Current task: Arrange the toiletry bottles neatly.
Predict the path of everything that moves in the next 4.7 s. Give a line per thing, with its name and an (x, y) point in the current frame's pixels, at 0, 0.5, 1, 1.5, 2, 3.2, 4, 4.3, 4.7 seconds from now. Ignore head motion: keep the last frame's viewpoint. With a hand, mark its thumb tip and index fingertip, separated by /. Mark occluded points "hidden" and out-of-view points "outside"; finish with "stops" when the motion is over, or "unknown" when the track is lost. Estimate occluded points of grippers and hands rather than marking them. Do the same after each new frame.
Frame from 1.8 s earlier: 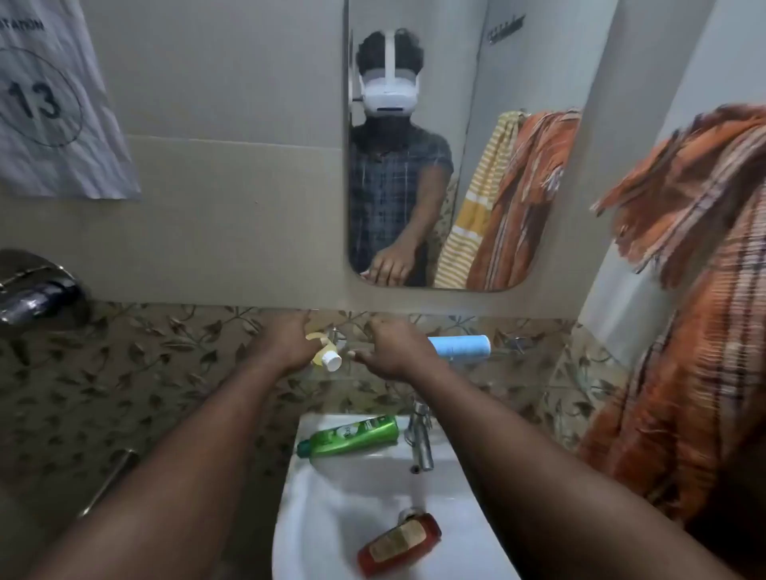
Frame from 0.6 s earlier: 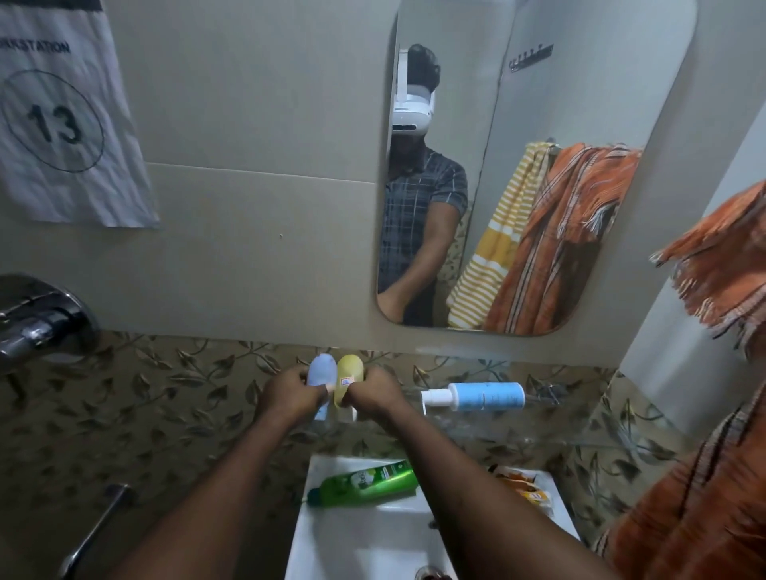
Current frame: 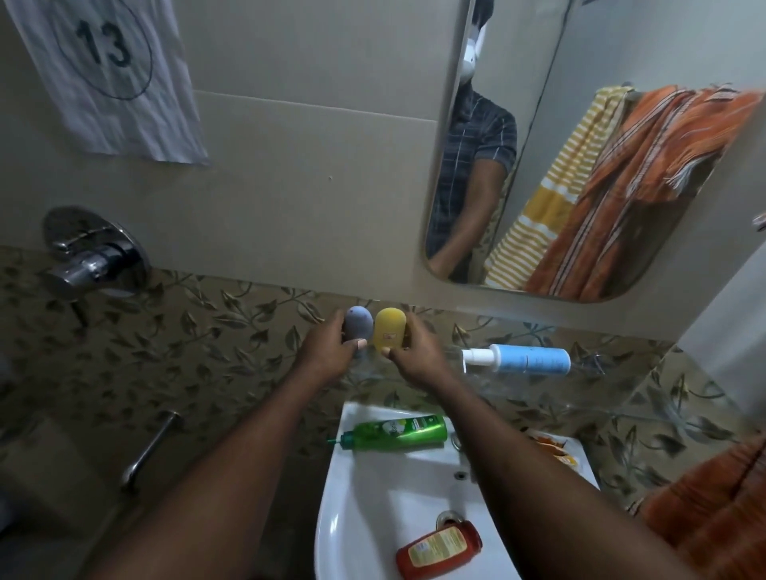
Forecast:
blue pump bottle: (522, 359) (522, 359) (522, 359) (511, 361) (454, 325) (437, 333) stops
green pump bottle: (396, 433) (396, 433) (396, 433) (396, 433) (396, 433) (396, 435) (399, 434) (410, 446) (511, 470)
left hand: (361, 341)/(352, 322) (355, 341)/(348, 318) (362, 352)/(334, 295) (430, 340)/(426, 303) (448, 364)/(435, 341) (373, 440)/(365, 437) (377, 461)/(370, 426) (392, 435)/(401, 417) (514, 454)/(551, 436)
right hand: (383, 351)/(390, 319) (380, 348)/(391, 327) (398, 339)/(418, 319) (522, 377)/(515, 354) (443, 332)/(451, 314) (434, 395)/(446, 399) (397, 447)/(391, 453) (419, 466)/(443, 447) (495, 494)/(500, 474)

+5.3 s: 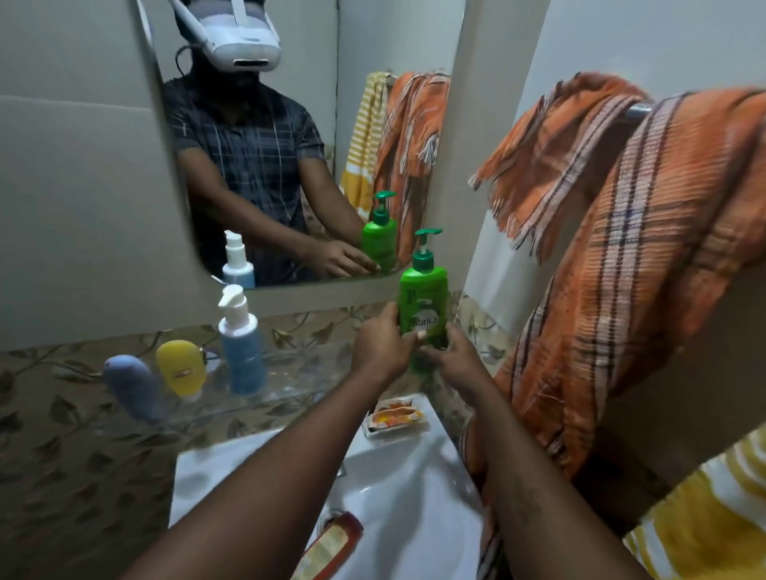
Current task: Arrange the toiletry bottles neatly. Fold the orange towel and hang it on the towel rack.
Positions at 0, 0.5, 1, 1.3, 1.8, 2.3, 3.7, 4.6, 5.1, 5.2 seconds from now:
green pump bottle: (423, 299) (435, 286) (436, 297) stops
red bottle: (326, 550) (326, 550) (326, 550) (326, 550) (326, 549) (332, 539) (388, 315) stops
orange plaid towel: (640, 245) (640, 245) (640, 245) (640, 245) (640, 245) (640, 245) (640, 245) (640, 245) (640, 245) (608, 287)
left hand: (423, 331)/(405, 313) (430, 311)/(416, 297) (404, 340)/(394, 331) (344, 436)/(342, 437) (311, 575)/(303, 565) (318, 545)/(314, 536) (387, 353)/(372, 327) (390, 442)/(391, 438) (581, 437)/(568, 405) (560, 424)/(564, 410)
right hand: (419, 353)/(424, 328) (429, 332)/(434, 310) (414, 362)/(420, 353) (347, 450)/(347, 448) (320, 573)/(322, 559) (333, 557)/(335, 518) (398, 361)/(415, 342) (395, 449)/(384, 436) unknown

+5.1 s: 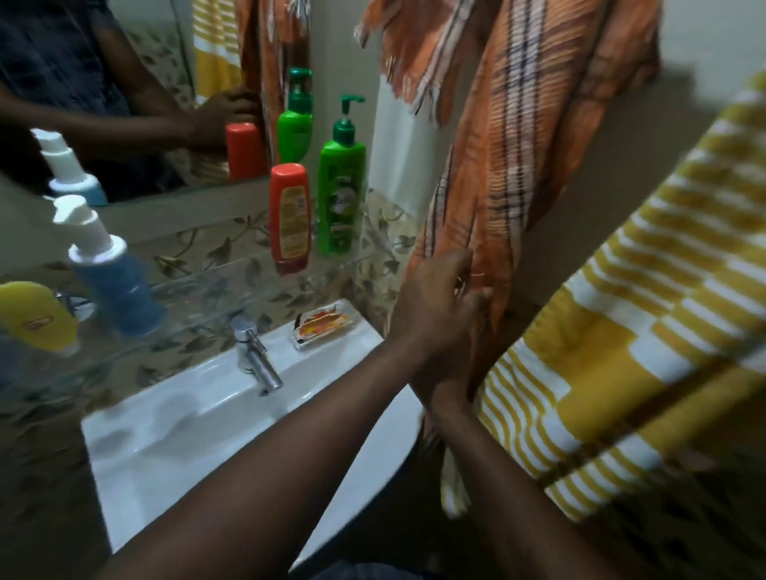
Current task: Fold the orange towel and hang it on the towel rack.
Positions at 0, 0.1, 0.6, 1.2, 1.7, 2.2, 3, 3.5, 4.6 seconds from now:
orange plaid towel: (503, 155) (502, 156) (513, 218) outside outside outside outside outside outside
left hand: (487, 288)/(475, 264) (469, 282)/(471, 269) (457, 423)/(482, 419) outside outside outside outside outside outside

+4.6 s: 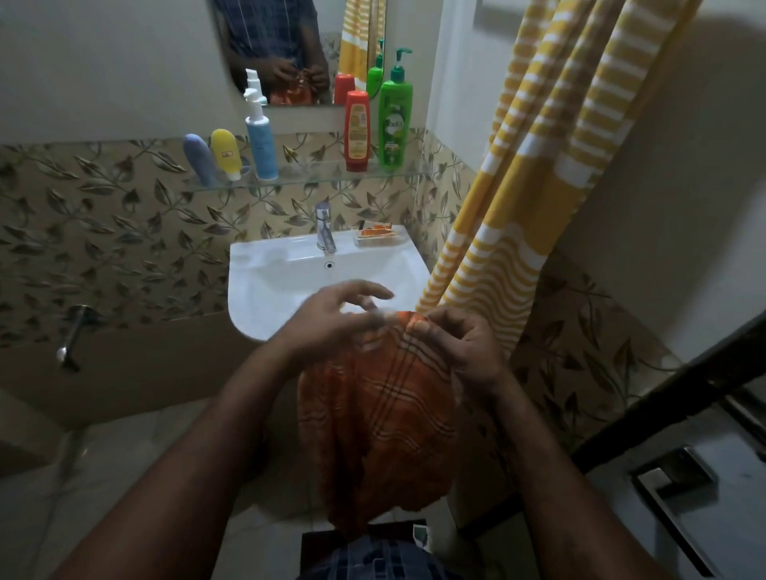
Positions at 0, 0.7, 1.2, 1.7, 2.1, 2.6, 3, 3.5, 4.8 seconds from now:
orange plaid towel: (381, 419) (389, 423) (380, 409) (381, 417) (371, 410) (385, 389) (368, 431) (369, 420) (389, 412)
left hand: (391, 315)/(390, 302) (386, 343)/(387, 313) (354, 318)/(356, 311) (361, 336)/(378, 334) (346, 313)/(351, 327) (339, 311)/(349, 323) (376, 298)/(376, 302) (387, 335)/(380, 344) (391, 298)/(393, 300)
right hand: (414, 323)/(412, 329) (428, 334)/(427, 329) (431, 348)/(436, 358) (412, 354)/(424, 357) (441, 349)/(445, 347) (456, 298)/(461, 288) (405, 287)/(387, 295) (406, 262)/(419, 280) (387, 313)/(404, 316)

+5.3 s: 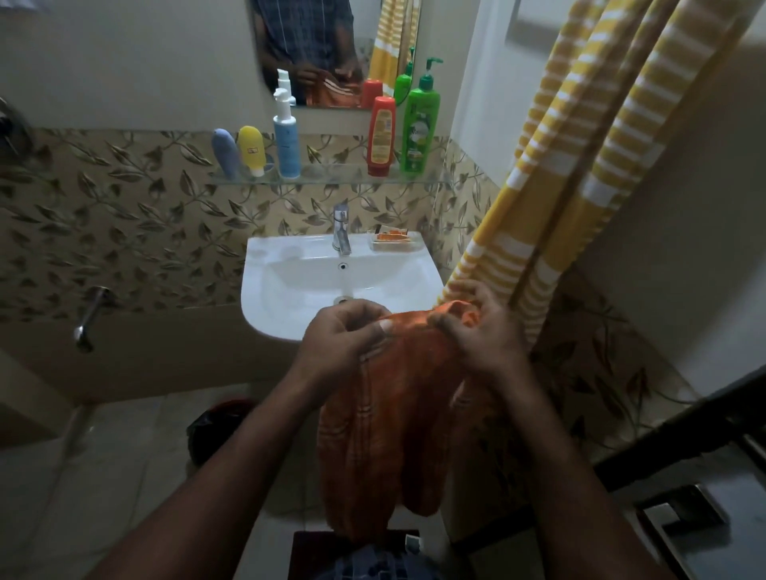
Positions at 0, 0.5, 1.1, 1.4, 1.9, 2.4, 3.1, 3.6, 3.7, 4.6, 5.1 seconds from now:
orange plaid towel: (385, 419) (406, 401) (402, 418) (385, 443) (381, 433) (388, 423) (380, 432) (361, 459) (366, 459) (407, 425) (395, 422)
left hand: (391, 323)/(393, 323) (376, 335)/(373, 338) (380, 349)/(373, 352) (401, 341)/(403, 329) (362, 332)/(367, 336) (340, 354)/(339, 348) (357, 347)/(388, 321) (386, 352)/(388, 348) (390, 351)/(388, 351) (403, 349)/(395, 357) (392, 363)/(423, 353)
right hand: (428, 315)/(443, 292) (466, 287)/(480, 295) (461, 287)/(475, 296) (395, 349)/(394, 342) (409, 353)/(417, 314) (441, 319)/(438, 320) (396, 325)/(398, 334) (402, 357)/(393, 361) (394, 361)/(397, 369) (415, 333)/(430, 326) (455, 315)/(440, 319)

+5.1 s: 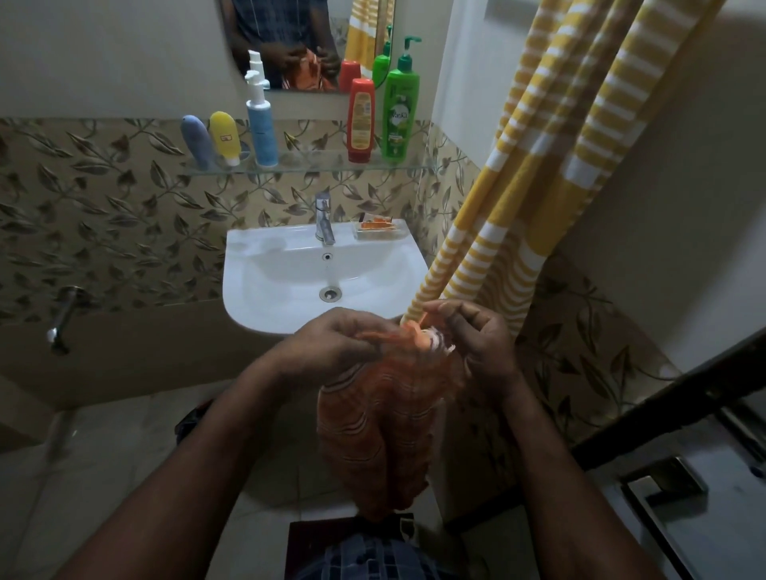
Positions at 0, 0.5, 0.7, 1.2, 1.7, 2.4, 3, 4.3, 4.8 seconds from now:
orange plaid towel: (383, 413) (353, 433) (358, 440) (386, 423) (393, 411) (372, 431) (364, 410) (371, 431) (379, 416)
left hand: (378, 354)/(409, 342) (394, 322)/(388, 335) (395, 329)/(386, 341) (394, 345)/(402, 343) (398, 351)/(403, 351) (404, 333)/(390, 339) (398, 322)/(382, 329) (400, 320)/(386, 334) (402, 323)/(396, 315)
right hand: (440, 303)/(426, 307) (393, 354)/(398, 345) (386, 334)/(389, 330) (411, 334)/(399, 323) (424, 332)/(416, 317) (419, 315)/(427, 306) (412, 317)/(424, 313) (418, 318)/(432, 317) (423, 316)/(438, 310)

